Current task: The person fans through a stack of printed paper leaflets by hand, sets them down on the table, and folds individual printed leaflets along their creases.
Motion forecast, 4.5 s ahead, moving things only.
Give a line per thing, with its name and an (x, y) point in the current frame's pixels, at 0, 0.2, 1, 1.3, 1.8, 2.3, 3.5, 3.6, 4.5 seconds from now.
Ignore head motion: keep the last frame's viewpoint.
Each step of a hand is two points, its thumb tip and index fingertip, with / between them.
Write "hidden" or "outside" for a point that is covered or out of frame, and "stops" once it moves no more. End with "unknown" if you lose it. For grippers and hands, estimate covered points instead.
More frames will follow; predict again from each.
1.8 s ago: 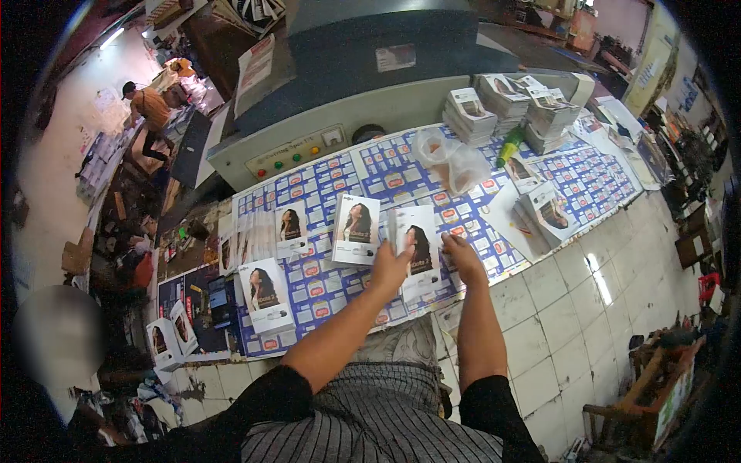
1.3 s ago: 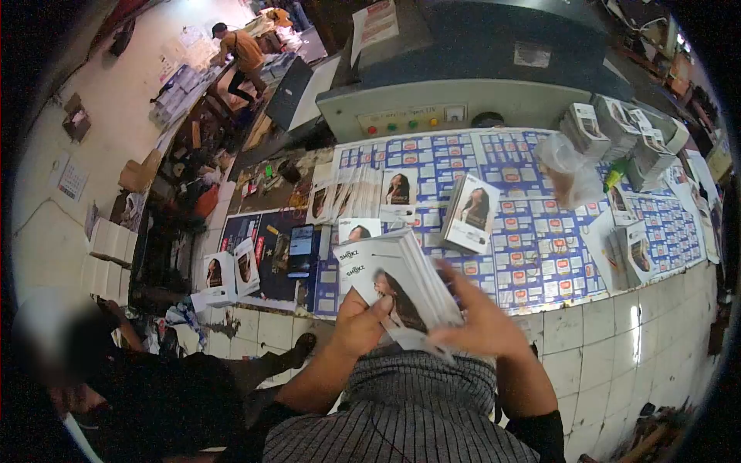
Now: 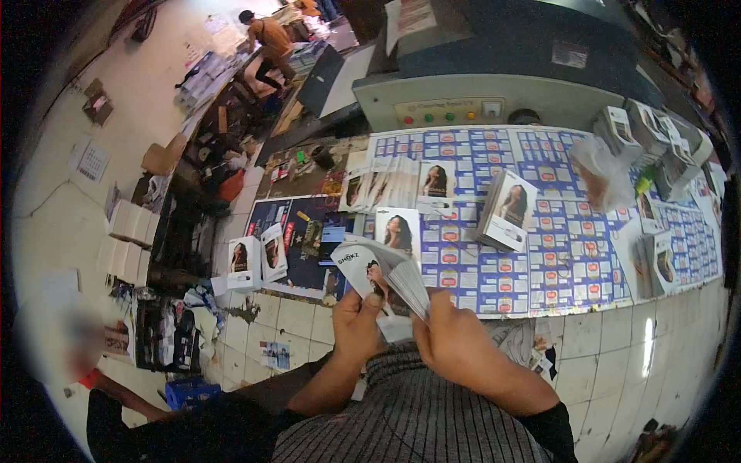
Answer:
stack of printed leaflets: (384, 284) (374, 315) (375, 328) (379, 328) (385, 329) (389, 328) stops
left hand: (376, 293)/(379, 274) (356, 298)/(369, 288) (379, 305)/(391, 287) (384, 306)/(395, 290) (383, 306)/(396, 294) (381, 304)/(396, 291) (366, 321)/(392, 302) (369, 321)/(391, 304) (375, 308)/(394, 292)
right hand: (416, 321)/(437, 291) (377, 356)/(390, 285) (372, 359)/(367, 294) (378, 362)/(371, 293) (381, 356)/(374, 286) (385, 352)/(381, 292) (377, 369)/(388, 314) stops

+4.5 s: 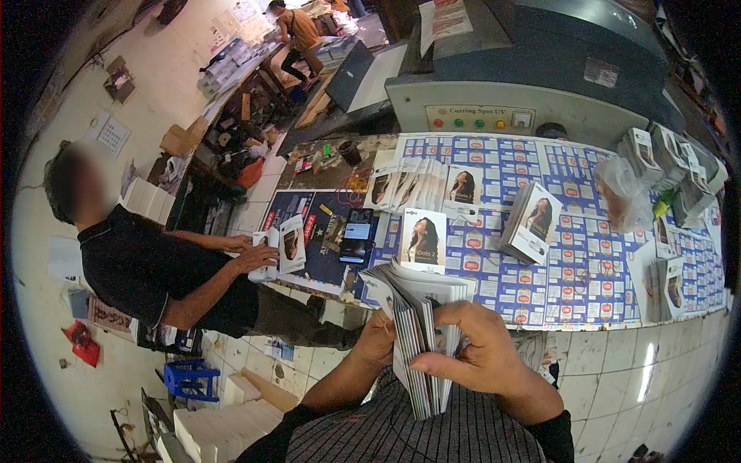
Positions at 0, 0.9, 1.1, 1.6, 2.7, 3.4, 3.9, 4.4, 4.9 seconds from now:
stack of printed leaflets: (421, 331) (422, 329) (421, 330) (422, 331) (434, 326) (452, 312) (538, 264) (547, 269) (567, 283)
thin bunch of printed leaflets: (463, 193) (463, 193) (463, 193) (463, 193) (463, 193) (463, 193) (463, 193) (463, 193) (468, 179)
left hand: (402, 310)/(421, 295) (403, 316)/(422, 301) (402, 310)/(421, 298) (401, 320)/(423, 298) (407, 316)/(425, 305) (432, 309)/(444, 298) (407, 153)/(392, 150) (453, 167)/(433, 149) (471, 159)/(468, 143)
right hand: (414, 369)/(428, 322) (422, 355)/(432, 317) (425, 353)/(433, 317) (422, 360)/(432, 321) (450, 335)/(458, 309) (474, 320)/(478, 284) (554, 258)/(587, 231) (559, 260)/(585, 240) (578, 278)/(602, 262)

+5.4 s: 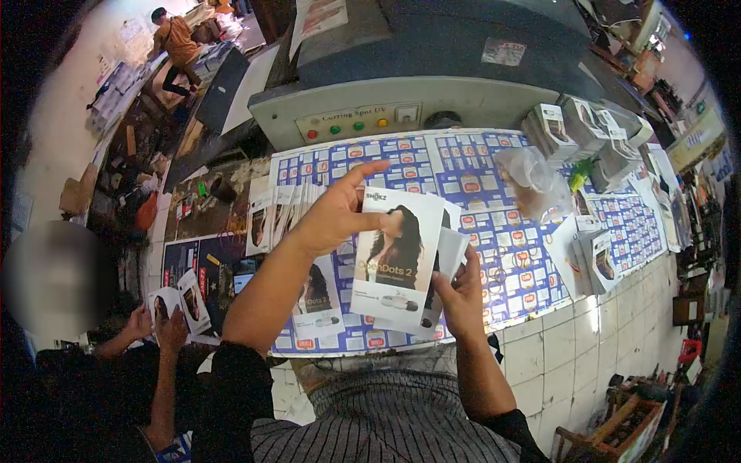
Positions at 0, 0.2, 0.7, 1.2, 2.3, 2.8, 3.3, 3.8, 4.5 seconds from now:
stack of printed leaflets: (438, 284) (415, 275) (417, 286) (427, 300) (395, 320) (404, 310) (409, 344) (419, 367) (438, 370)
thin bunch of printed leaflets: (396, 255) (406, 279) hidden hidden hidden hidden hidden hidden hidden
thin bunch of printed leaflets: (306, 216) (306, 216) (306, 216) (364, 241) hidden hidden hidden hidden hidden
left hand: (388, 216)/(385, 161) (412, 246)/(411, 216) (287, 197)/(255, 193) (332, 249)/(345, 238) (389, 330)/(366, 286) (390, 317)/(373, 292) (386, 355)/(388, 333) (417, 370)/(408, 362) (412, 373)/(408, 359)
right hand: (433, 273)/(455, 240) (447, 267)/(457, 245) (432, 283)/(441, 251) (442, 290)/(442, 265) (406, 332)/(413, 287) (409, 318)/(408, 306) (422, 342)/(425, 341) (400, 357)/(416, 347) (451, 331)/(473, 350)

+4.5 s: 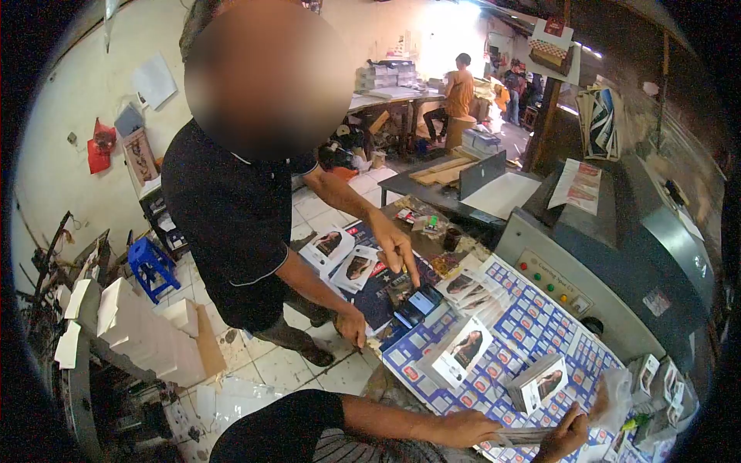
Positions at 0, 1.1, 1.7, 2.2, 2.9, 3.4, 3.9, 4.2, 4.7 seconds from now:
stack of printed leaflets: (523, 438) (528, 425) (552, 401) (542, 383) (544, 400) (516, 407) (510, 409) (512, 410) (468, 392)
left hand: (494, 437)/(494, 429) (552, 398)/(570, 377) (551, 397)/(546, 393) (547, 379)/(534, 372) (547, 398)/(548, 373) (500, 421)/(510, 380) (490, 423)/(504, 382) (497, 418)/(502, 394) (479, 395)/(483, 374)
right hand: (575, 400)/(563, 428) (542, 425)/(542, 422) (567, 409)/(578, 405) (545, 385)/(548, 384) (544, 403)/(551, 391) (501, 423)/(503, 419) (487, 433)/(489, 425) (503, 423)/(516, 414) (502, 377)/(532, 313)

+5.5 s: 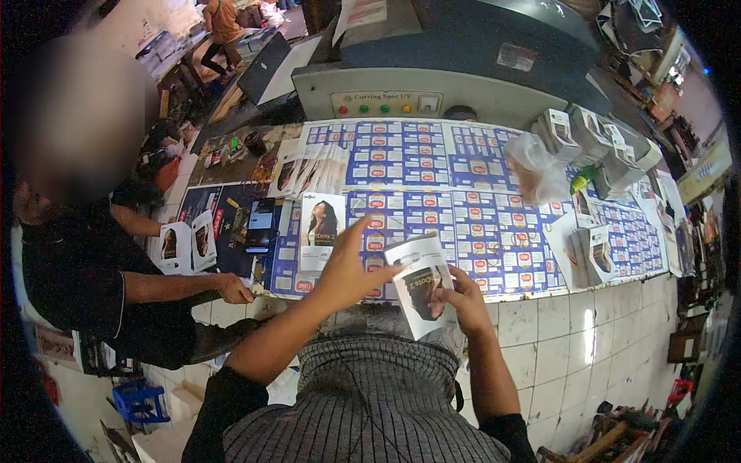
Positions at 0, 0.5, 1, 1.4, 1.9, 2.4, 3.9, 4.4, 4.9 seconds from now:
stack of printed leaflets: (423, 285) (360, 235) (325, 230) (331, 232) (339, 239) (348, 233) (362, 244) (361, 244) (368, 254)
left hand: (401, 276)/(384, 224) (345, 238)/(337, 223) (314, 229)/(318, 234) (320, 230)/(323, 234) (331, 238)/(315, 231) (344, 262)/(329, 217) (349, 265)/(335, 227) (356, 257)/(346, 228) (350, 270)/(345, 241)
right hand: (434, 290)/(437, 264) (371, 243)/(369, 228) (331, 233)/(335, 225) (334, 237)/(337, 229) (342, 251)/(343, 244) (361, 264)/(374, 206) (371, 273)/(376, 225) (369, 270)/(389, 228) (496, 231)/(502, 229)

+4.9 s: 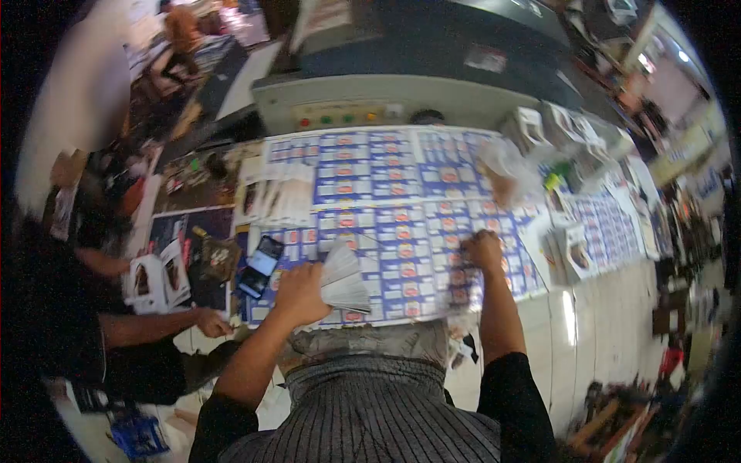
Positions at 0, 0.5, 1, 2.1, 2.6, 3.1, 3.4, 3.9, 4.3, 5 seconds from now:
stack of printed leaflets: (343, 281) (333, 280) (355, 309) (326, 316) (350, 324) (322, 292) (344, 303) (368, 296) (382, 288) (389, 282)
black smartphone: (261, 266) (261, 266) (261, 266) (261, 266) (261, 266) (261, 266) (261, 266) (261, 266) (265, 263) (231, 270)
left hand: (327, 300)/(318, 269) (323, 301)/(309, 275) (328, 339)/(335, 281) (328, 323)/(314, 273) (345, 343)/(328, 285) (323, 300)/(287, 264) (337, 308)/(325, 274) (312, 281)/(281, 249) (282, 269)/(255, 238) (239, 252)/(205, 237)
right hand: (470, 239)/(477, 237) (468, 229)/(471, 230) (373, 275)/(362, 260) (356, 328)/(372, 322) (386, 328)/(382, 246) (353, 349)/(361, 341) (374, 310)/(375, 273) (376, 297)/(372, 280) (395, 288)/(387, 290) (404, 288)/(393, 291)

